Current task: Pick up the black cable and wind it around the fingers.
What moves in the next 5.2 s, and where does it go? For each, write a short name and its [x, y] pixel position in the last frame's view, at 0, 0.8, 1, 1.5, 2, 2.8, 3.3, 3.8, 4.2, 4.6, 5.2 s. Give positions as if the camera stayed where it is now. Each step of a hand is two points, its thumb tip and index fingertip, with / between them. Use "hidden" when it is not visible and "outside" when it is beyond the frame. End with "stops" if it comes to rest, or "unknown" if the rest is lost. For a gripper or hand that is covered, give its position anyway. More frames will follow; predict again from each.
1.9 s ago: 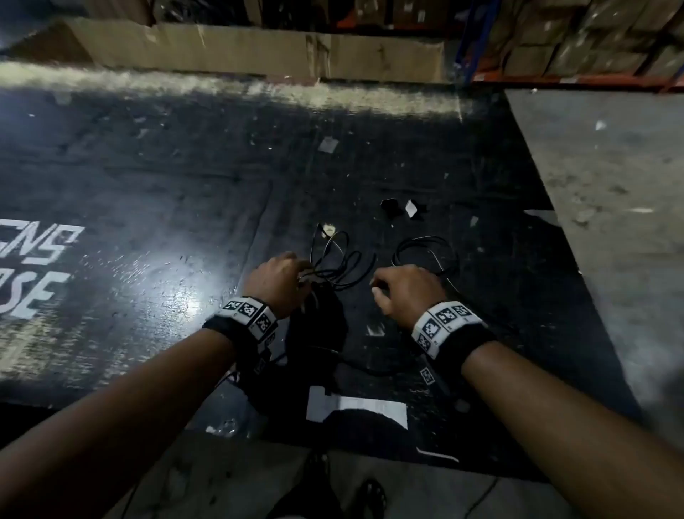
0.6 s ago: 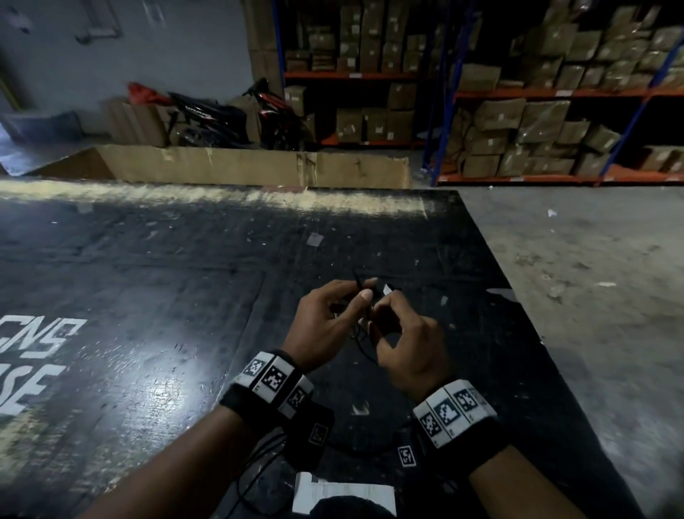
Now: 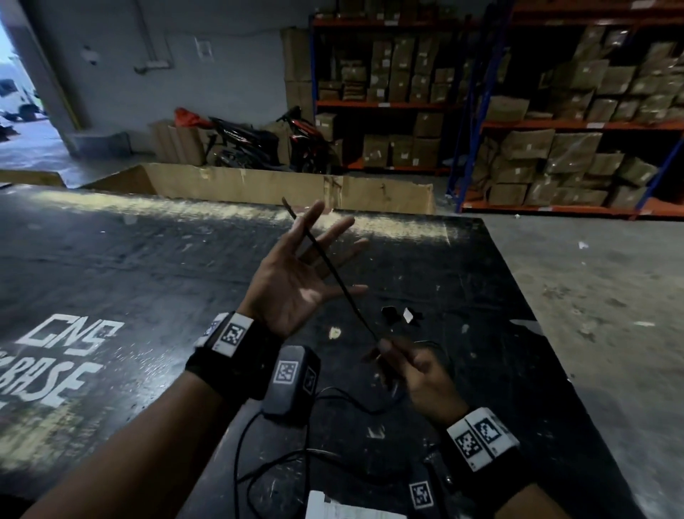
black cable: [347, 294] [376, 344] [375, 353] [346, 301] [336, 272] [363, 343] [347, 263] [375, 308] [383, 359] [361, 345] [360, 310]
left hand: [306, 226]/[327, 207] [378, 310]/[410, 312] [386, 334]/[411, 335] [332, 266]/[354, 254] [323, 236]/[349, 222] [369, 315]/[391, 315] [333, 230]/[354, 216] [381, 278]/[412, 276] [392, 354]/[408, 370] [365, 319]/[386, 322] [354, 276]/[381, 270]
right hand: [380, 340]/[365, 359] [404, 287]/[411, 302] [385, 285]/[395, 298] [374, 329]/[357, 335] [371, 351]/[353, 364] [374, 292]/[378, 302] [386, 335]/[365, 338] [398, 329]/[402, 351] [393, 290]/[411, 306] [401, 329]/[398, 338] [387, 371]/[372, 374]

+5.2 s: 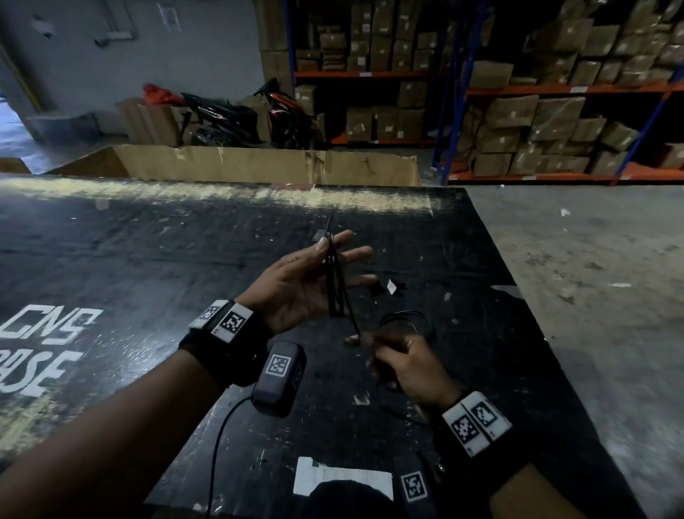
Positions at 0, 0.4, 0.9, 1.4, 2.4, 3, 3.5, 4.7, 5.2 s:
black cable: [336, 280] [325, 241] [350, 323] [330, 281] [351, 332] [320, 280] [323, 253] [330, 265] [336, 272]
left hand: [327, 247]/[356, 240] [310, 205]/[343, 197] [358, 305]/[381, 312] [328, 253]/[351, 249] [356, 308]/[383, 316] [315, 250]/[334, 244] [304, 216]/[336, 205] [322, 233]/[344, 227] [327, 236]/[361, 231]
right hand: [366, 339]/[351, 343] [363, 339]/[354, 363] [361, 248]/[380, 270] [360, 296]/[342, 291] [368, 281]/[387, 285] [343, 297]/[325, 290] [358, 331]/[349, 353] [358, 316]/[342, 323] [369, 316]/[373, 337]

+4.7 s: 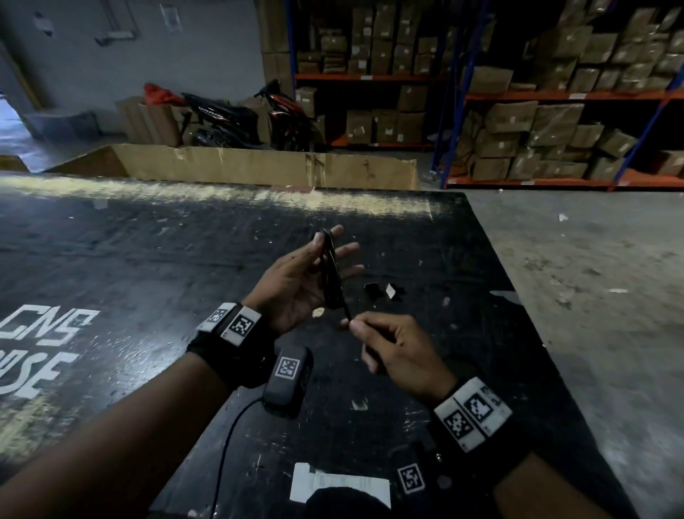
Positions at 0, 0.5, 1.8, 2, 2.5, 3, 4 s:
black cable: [330, 271] [336, 277] [340, 267] [333, 242] [357, 346] [329, 298] [354, 353]
left hand: [322, 238]/[344, 232] [328, 242]/[361, 237] [326, 235]/[350, 224] [314, 208]/[343, 194] [361, 320]/[390, 322] [321, 266]/[343, 258] [375, 331]/[388, 340]
right hand: [357, 322]/[341, 329] [368, 321]/[371, 342] [362, 325]/[343, 322] [364, 344]/[344, 350] [383, 279]/[401, 284] [355, 307]/[342, 303] [370, 310]/[373, 309]

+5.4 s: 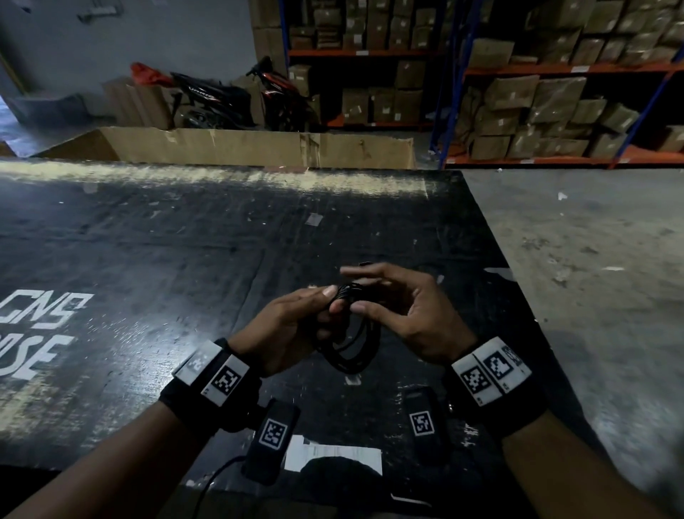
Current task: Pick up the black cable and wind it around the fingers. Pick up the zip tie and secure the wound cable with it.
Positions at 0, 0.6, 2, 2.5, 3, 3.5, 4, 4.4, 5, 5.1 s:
black cable: [351, 330] [354, 367] [279, 273] [297, 254] [302, 260] [300, 260] [294, 268] [290, 277] [292, 289] [293, 291]
black tie strip: [365, 267] [365, 267] [335, 251] [303, 251] [298, 241] [293, 232] [296, 238] [296, 245] [302, 268] [302, 268]
left hand: [334, 289]/[334, 315] [343, 326]/[351, 348] [266, 259]/[267, 273] [286, 244]/[287, 264] [288, 252]/[294, 265] [283, 245]/[295, 237] [284, 250]/[297, 240] [284, 252]/[298, 245] [290, 272]/[306, 278] [291, 270]/[305, 283]
right hand: [358, 306]/[348, 269] [364, 341]/[362, 325] [344, 253]/[335, 249] [305, 270]/[317, 265] [303, 258]/[310, 252] [307, 257]/[318, 253] [304, 263]/[308, 256] [308, 255]/[308, 253] [307, 273]/[316, 260] [309, 274]/[320, 258]

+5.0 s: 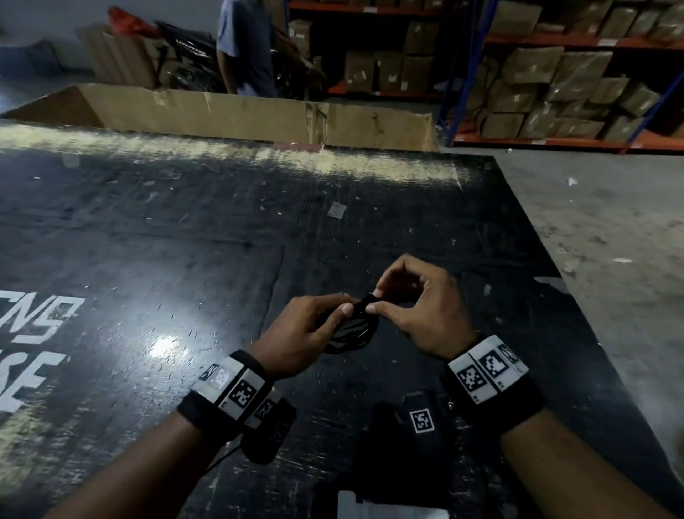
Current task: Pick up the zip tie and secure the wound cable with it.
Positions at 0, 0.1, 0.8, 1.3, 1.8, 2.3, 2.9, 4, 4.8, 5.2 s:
black cable: [351, 326] [351, 328] [356, 282] [371, 299] [372, 343] [364, 317] [355, 294] [375, 306] [379, 319] [376, 335]
black tie strip: [367, 303] [367, 303] [325, 247] [331, 302] [344, 364] [356, 354] [346, 325] hidden [360, 337] [354, 325]
black tie strip with white patch: [428, 271] [428, 271] [428, 271] [428, 271] [428, 271] [432, 273] [421, 267] [381, 280] [390, 282] [392, 313]
left hand: [347, 305]/[363, 309] [351, 303]/[362, 315] [321, 267]/[334, 275] [307, 263]/[322, 255] [375, 304]/[371, 330] [347, 284]/[358, 302] [339, 270]/[345, 271] [374, 294]/[367, 280] [372, 291]/[387, 281] [378, 310]/[393, 313]
right hand: [370, 307]/[383, 292] [371, 307]/[387, 289] [371, 299]/[372, 293] [394, 285]/[387, 275] [386, 325]/[397, 312] [447, 271]/[436, 262] [420, 271]/[412, 268] [385, 300]/[390, 290] [402, 302]/[401, 292] [403, 314]/[401, 306]

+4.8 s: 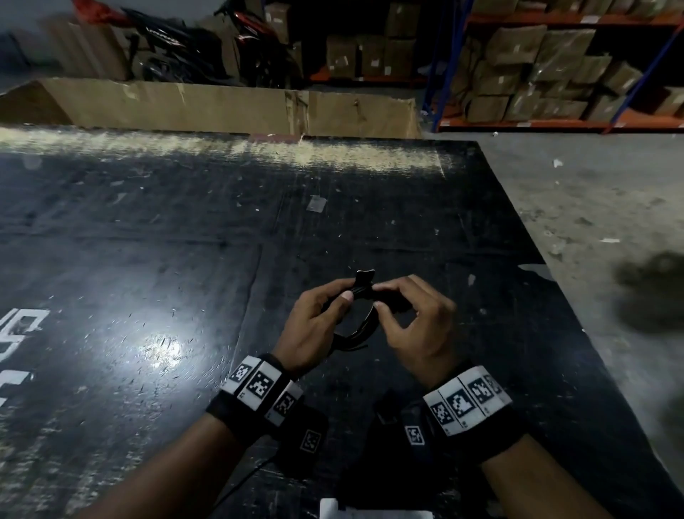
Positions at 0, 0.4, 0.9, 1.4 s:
black cable: [355, 322] [351, 339] [367, 307] [371, 318]
black tie strip: [336, 342] [328, 329] [320, 314] [331, 316]
black tie strip with white patch: [364, 282] [368, 316] [404, 284] [408, 311]
left hand: [347, 292]/[363, 281] [353, 312]/[370, 314] [341, 320]/[344, 306] [330, 317]/[331, 320]
right hand: [378, 303]/[376, 292] [379, 316]/[377, 307] [399, 288]/[413, 274] [404, 315]/[411, 305]

